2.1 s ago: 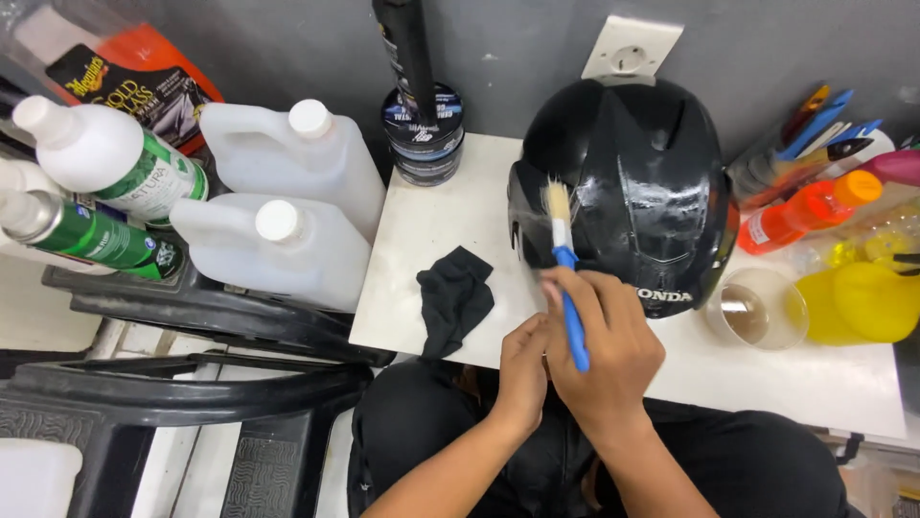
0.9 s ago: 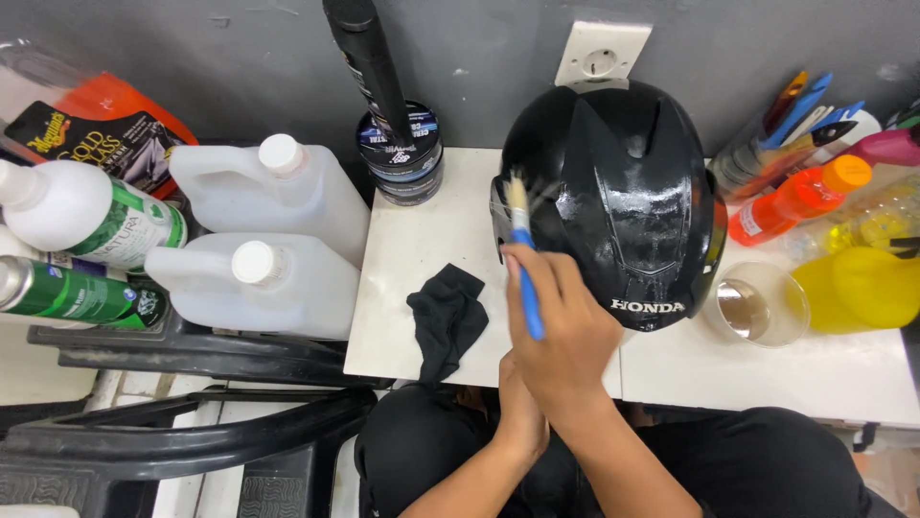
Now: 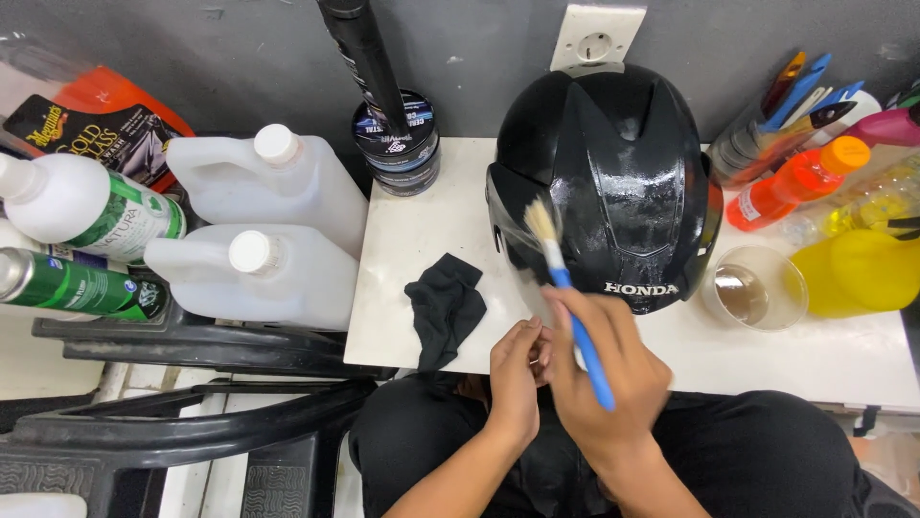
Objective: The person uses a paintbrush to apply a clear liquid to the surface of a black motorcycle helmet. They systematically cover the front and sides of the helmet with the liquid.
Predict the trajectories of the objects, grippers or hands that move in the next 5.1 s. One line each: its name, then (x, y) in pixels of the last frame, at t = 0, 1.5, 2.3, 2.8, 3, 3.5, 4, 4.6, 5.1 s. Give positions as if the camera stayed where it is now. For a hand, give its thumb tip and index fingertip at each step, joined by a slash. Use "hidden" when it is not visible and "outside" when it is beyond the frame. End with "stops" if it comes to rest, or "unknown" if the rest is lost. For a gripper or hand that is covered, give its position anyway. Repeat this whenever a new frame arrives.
blue-handled paintbrush: (563, 288) (517, 281) (572, 312) (591, 327) (604, 315) (585, 335) (529, 289) (487, 262) (474, 255)
left hand: (537, 320)/(552, 340) (533, 316)/(530, 354) (541, 318)/(559, 345) (528, 314)/(545, 336) (530, 312)/(547, 336) (535, 321)/(550, 341) (542, 327)/(552, 354) (534, 313)/(539, 344) (531, 311)/(532, 348)
right hand: (562, 300)/(545, 292) (515, 290)/(509, 280) (577, 325)/(565, 316) (590, 352)/(576, 334) (601, 337)/(591, 321) (588, 345)/(571, 343) (528, 295)/(514, 290) (485, 265)/(481, 264) (467, 267)/(472, 264)

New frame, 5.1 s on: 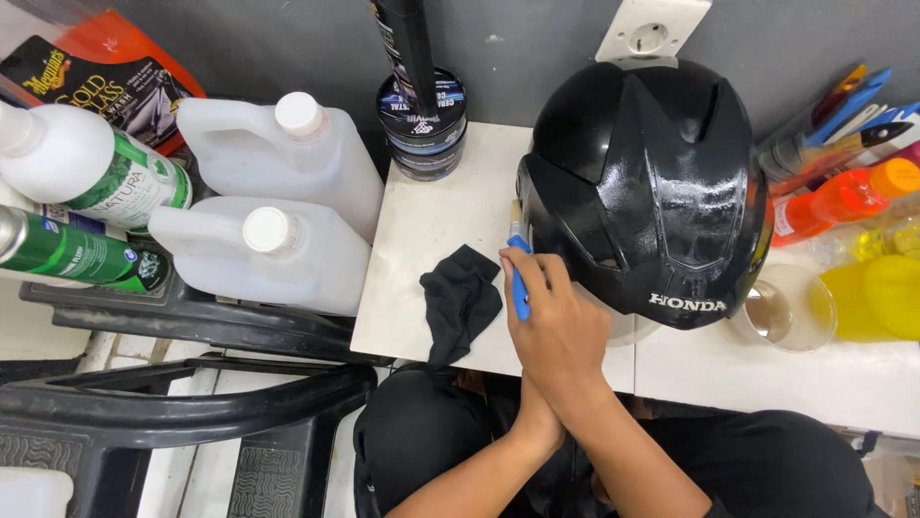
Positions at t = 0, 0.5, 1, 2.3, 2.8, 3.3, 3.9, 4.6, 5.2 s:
blue-handled paintbrush: (516, 250) (567, 289) (641, 341) (623, 369) (662, 380) (688, 367) (714, 356) (696, 380) (725, 334)
left hand: (561, 312)/(559, 350) (571, 317)/(560, 364) (556, 319)/(574, 342) (560, 324)/(553, 357) (551, 320)/(562, 345) (546, 322)/(558, 343) (540, 319)/(555, 341) (544, 325)/(552, 346) (547, 326)/(558, 346)
right hand: (508, 263)/(513, 260) (563, 304)/(555, 291) (640, 363)/(627, 343) (632, 390)/(613, 371) (675, 406)/(652, 384) (697, 380)/(669, 375) (719, 379)/(695, 360) (700, 404)/(673, 381) (728, 351)/(703, 330)

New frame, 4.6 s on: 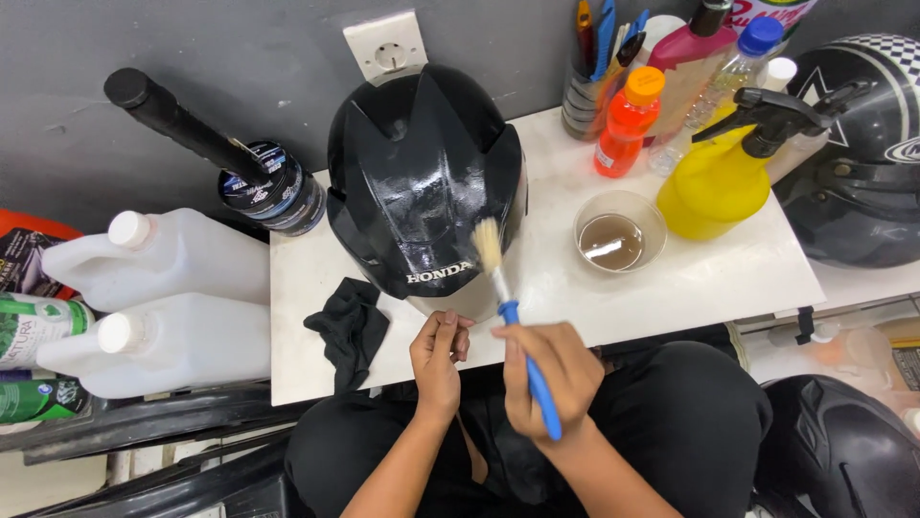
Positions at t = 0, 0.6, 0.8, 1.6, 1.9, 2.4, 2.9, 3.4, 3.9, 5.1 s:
blue-handled paintbrush: (513, 319) (536, 271) (520, 309) (510, 294) (503, 239) (521, 265) (522, 286) (546, 252) (530, 266) (506, 289)
left hand: (450, 315)/(468, 331) (454, 314)/(475, 329) (457, 319)/(476, 335) (470, 324)/(489, 337) (471, 327)/(491, 338) (477, 329)/(495, 341) (478, 327)/(496, 340) (427, 298)/(443, 290) (418, 286)/(428, 287) (385, 301)/(426, 302)
right hand: (515, 339)/(500, 327) (542, 284)/(519, 274) (523, 330)/(506, 317) (508, 315)/(495, 303) (498, 257)/(488, 250) (521, 279)/(509, 286) (517, 300)/(511, 307) (549, 268)/(526, 272) (530, 284)/(511, 281) (494, 303)/(482, 306)

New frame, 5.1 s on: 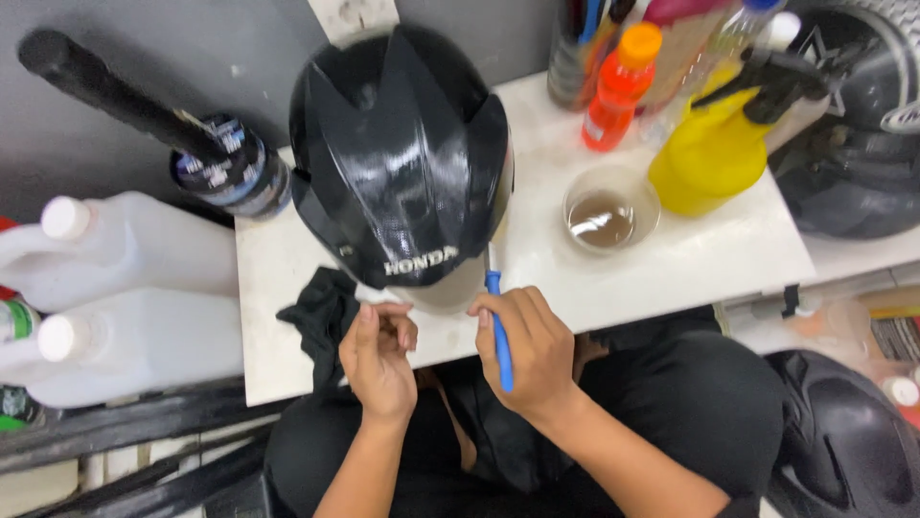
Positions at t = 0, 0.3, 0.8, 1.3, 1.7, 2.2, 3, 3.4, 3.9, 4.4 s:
blue-handled paintbrush: (494, 292) (512, 257) (489, 296) (479, 314) (495, 293) (497, 286) (516, 257) (506, 276) (493, 290) (479, 307)
right hand: (482, 308)/(469, 311) (501, 270)/(491, 272) (477, 316)/(472, 318) (468, 330)/(459, 333) (483, 309)/(475, 312) (486, 297)/(479, 303) (509, 274)/(494, 264) (499, 292)/(482, 288) (484, 305)/(470, 305) (465, 321)/(454, 324)

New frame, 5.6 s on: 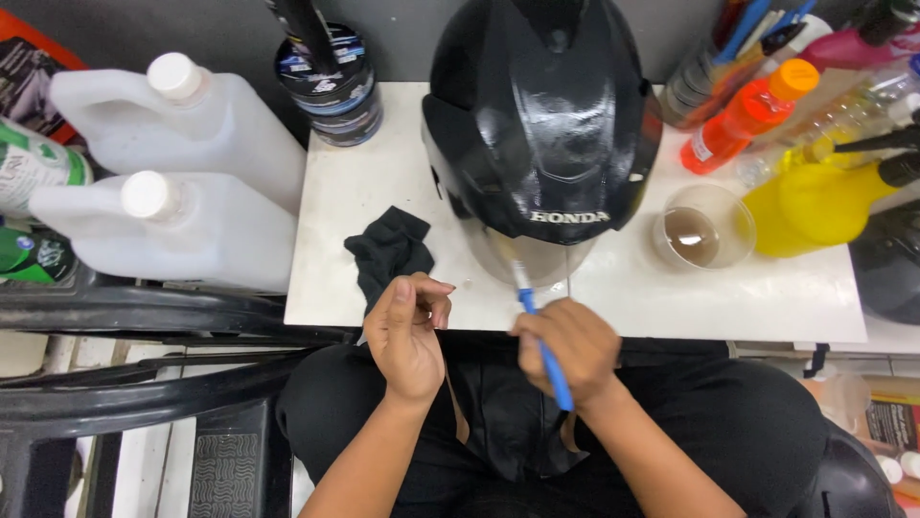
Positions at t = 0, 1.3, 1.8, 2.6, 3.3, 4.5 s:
blue-handled paintbrush: (529, 308) (483, 277) (493, 279) (506, 283) (585, 285) (599, 289)
left hand: (401, 281)/(452, 288) (352, 265)/(395, 282) (354, 258)/(394, 278) (368, 257)/(407, 276) (367, 260)/(404, 276) (372, 251)/(408, 265)
right hand: (523, 332)/(516, 328) (480, 291)/(473, 290) (491, 292)/(485, 293) (506, 293)/(500, 299) (594, 294)/(566, 302) (604, 288)/(584, 301)

